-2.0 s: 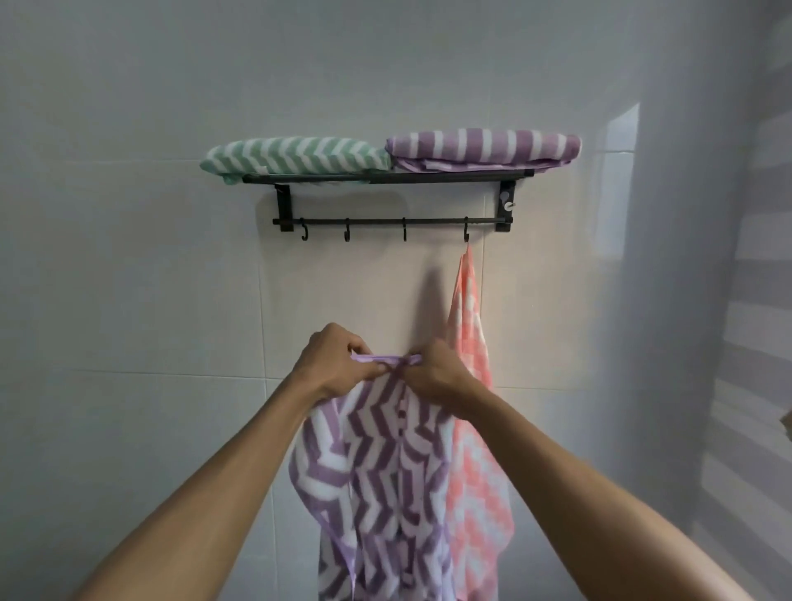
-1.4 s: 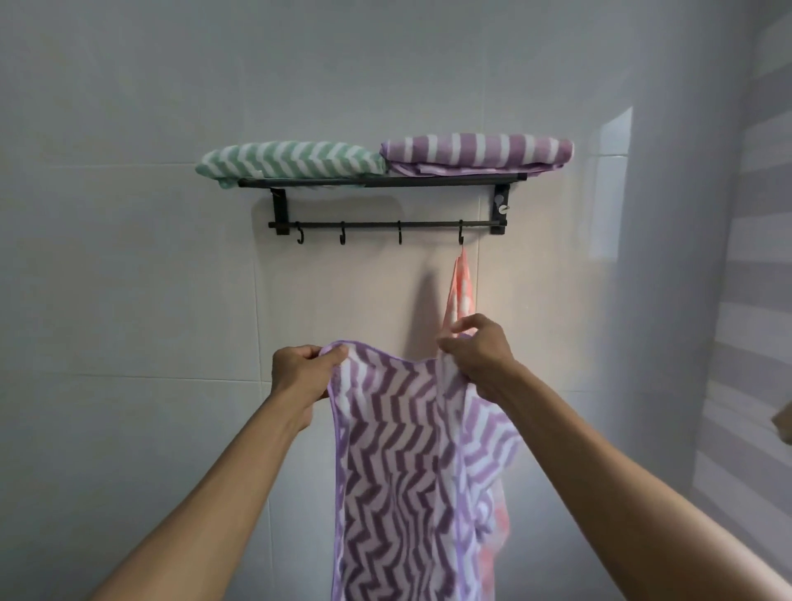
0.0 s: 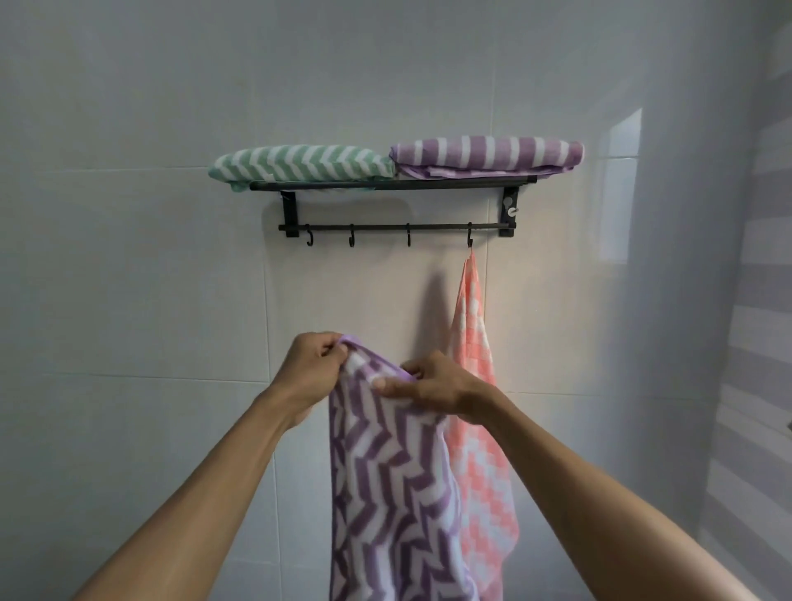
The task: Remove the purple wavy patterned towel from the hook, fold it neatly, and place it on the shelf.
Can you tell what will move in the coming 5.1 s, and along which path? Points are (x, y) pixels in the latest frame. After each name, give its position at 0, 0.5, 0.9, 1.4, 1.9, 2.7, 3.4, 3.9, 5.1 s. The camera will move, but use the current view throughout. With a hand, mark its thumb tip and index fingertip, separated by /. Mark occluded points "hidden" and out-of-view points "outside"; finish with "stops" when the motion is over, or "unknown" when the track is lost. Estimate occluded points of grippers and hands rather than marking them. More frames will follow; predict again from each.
purple and white wavy patterned towel: (394, 483) (365, 475) (368, 479) (374, 466) (389, 463) (394, 466) (382, 552) (382, 580) (376, 588)
left hand: (341, 346)/(363, 348) (231, 350)/(251, 355) (242, 325)/(257, 336) (247, 335)/(249, 343) (271, 317)/(269, 321) (313, 365)/(317, 374) (296, 457)/(299, 461) (291, 451)/(300, 454) (276, 439)/(286, 427)
right hand: (374, 386)/(395, 401) (467, 365)/(474, 354) (488, 322)/(492, 313) (472, 323)/(483, 330) (495, 302)/(501, 310) (491, 337)/(477, 364) (467, 471)/(466, 468) (465, 453)/(457, 456) (475, 435)/(473, 437)

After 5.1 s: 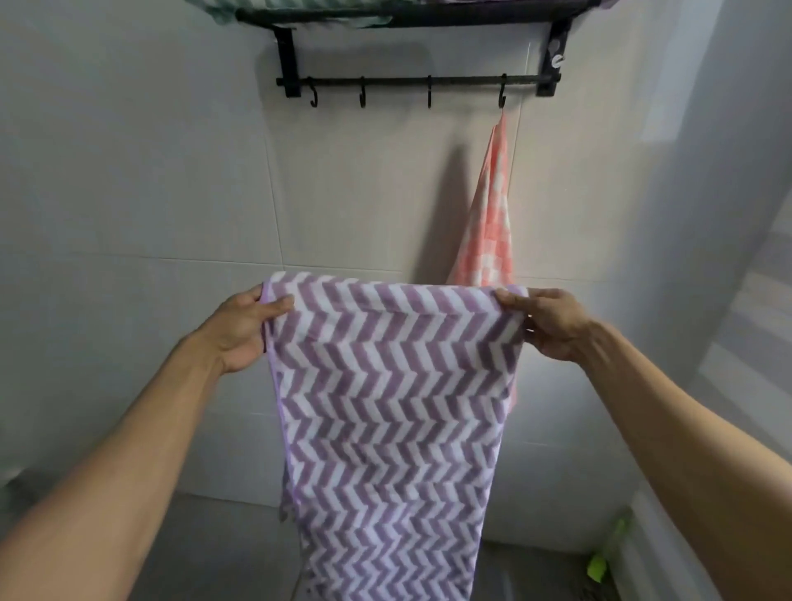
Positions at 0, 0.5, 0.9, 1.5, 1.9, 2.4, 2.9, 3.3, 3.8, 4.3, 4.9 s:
purple and white wavy patterned towel: (394, 427) (398, 412) (402, 396) (393, 424) (375, 363) (383, 384) (401, 444) (380, 405) (388, 372) (385, 400) (380, 327)
left hand: (294, 303)/(303, 294) (287, 261)/(258, 261) (296, 270)/(284, 256) (289, 314)/(277, 292) (280, 239)/(276, 225) (295, 273)/(293, 288) (297, 329)/(302, 338) (287, 295)/(257, 289) (299, 278)/(279, 270) (299, 346)/(291, 307) (292, 288)/(286, 275)
right hand: (494, 302)/(491, 307) (492, 264)/(505, 265) (502, 262)/(502, 257) (489, 301)/(491, 286) (495, 233)/(492, 216) (483, 276)/(473, 301) (483, 335)/(475, 351) (470, 311)/(478, 326) (484, 285)/(492, 274) (483, 333)/(478, 308) (475, 323)/(467, 290)

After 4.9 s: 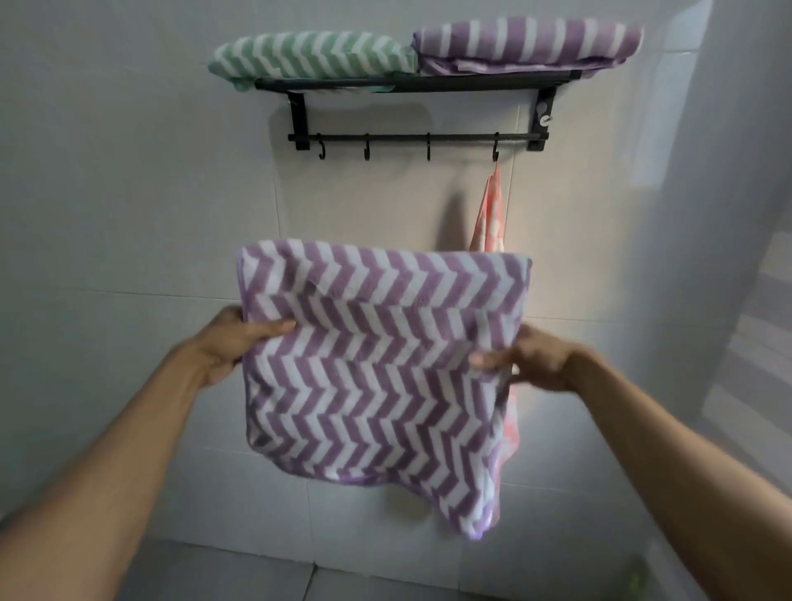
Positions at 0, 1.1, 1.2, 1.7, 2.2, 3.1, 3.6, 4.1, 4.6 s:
purple and white wavy patterned towel: (381, 369) (364, 265) (365, 216) (371, 329) (370, 370) (325, 399) (317, 386) (366, 392) (317, 269)
left hand: (299, 333)/(292, 317) (245, 267)/(239, 237) (248, 246)/(231, 224) (238, 289)/(237, 302) (238, 314)/(269, 334) (227, 320)/(237, 345) (188, 315)/(208, 338) (207, 346)/(232, 356) (131, 173)/(160, 227)
right hand: (473, 366)/(465, 333) (484, 265)/(482, 248) (477, 240)/(485, 231) (485, 294)/(481, 295) (469, 324)/(466, 325) (427, 368)/(412, 398) (419, 360)/(420, 369) (510, 344)/(510, 391) (440, 257)/(441, 279)

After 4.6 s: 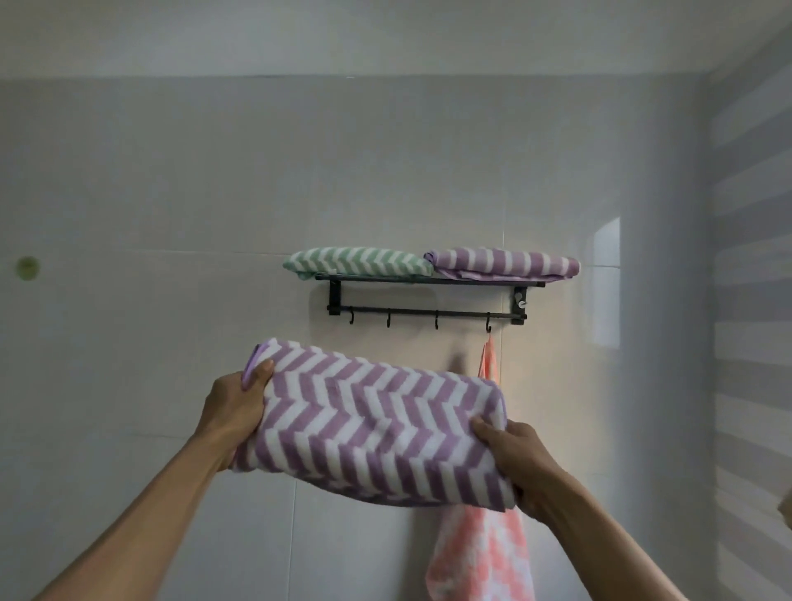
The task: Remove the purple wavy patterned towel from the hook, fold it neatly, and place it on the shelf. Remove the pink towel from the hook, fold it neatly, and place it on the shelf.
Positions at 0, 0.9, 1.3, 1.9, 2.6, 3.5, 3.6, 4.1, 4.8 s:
purple and white wavy patterned towel: (376, 425) (346, 236) (355, 215) (362, 238) (355, 236) stops
left hand: (268, 357)/(271, 392) (271, 207)/(257, 226) (297, 195)/(282, 207) (297, 247)/(297, 251) (271, 200)/(274, 220) (312, 284)/(314, 302) (331, 292)/(334, 309) (430, 398)/(430, 403) (470, 406)/(465, 406)
right hand: (474, 421)/(473, 436) (402, 216)/(420, 231) (403, 203)/(416, 213) (412, 242)/(420, 246) (398, 229)/(397, 232) (410, 317)/(414, 315) (429, 322)/(432, 320) (530, 403)/(526, 406) (508, 391)/(505, 391)

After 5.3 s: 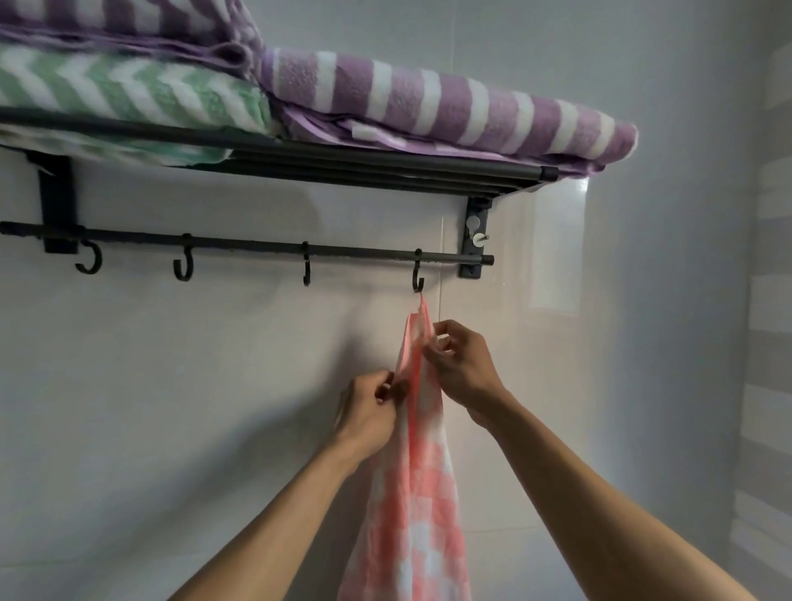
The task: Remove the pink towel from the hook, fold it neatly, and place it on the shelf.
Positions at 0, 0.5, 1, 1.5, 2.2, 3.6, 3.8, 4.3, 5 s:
pink and white patterned towel: (408, 483) (408, 465) outside outside outside outside outside outside outside
left hand: (404, 379)/(400, 398) (390, 329)/(377, 362) (404, 424)/(400, 444) outside unknown
right hand: (423, 338)/(421, 341) (448, 298)/(444, 303) (425, 482)/(429, 463) outside unknown

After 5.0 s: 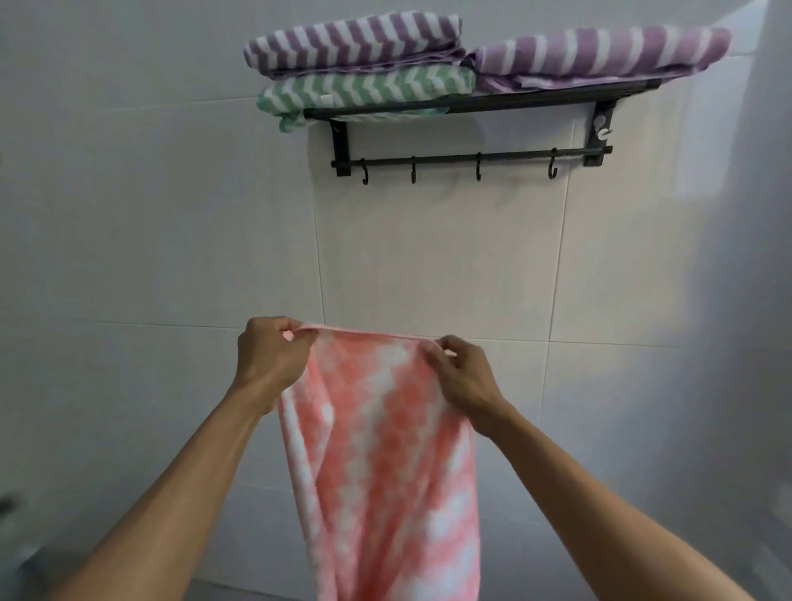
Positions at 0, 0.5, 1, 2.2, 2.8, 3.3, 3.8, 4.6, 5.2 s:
pink and white patterned towel: (384, 459) (409, 497) (413, 506) (409, 495) (408, 488) (363, 469) (362, 461) (377, 457) (410, 455)
left hand: (314, 327)/(309, 342) (344, 341)/(336, 361) (391, 390)/(390, 383) (357, 365)/(351, 357) (371, 361)/(365, 341) (269, 339)/(269, 315) (235, 329)/(232, 315) (248, 312)/(249, 301) (283, 312)/(294, 312)
right hand: (422, 341)/(424, 362) (396, 410)/(417, 418) (374, 366)/(386, 374) (393, 345)/(396, 360) (371, 337)/(383, 353) (437, 455)/(444, 464) (454, 352)/(489, 377) (494, 309)/(503, 305) (517, 316)/(540, 323)

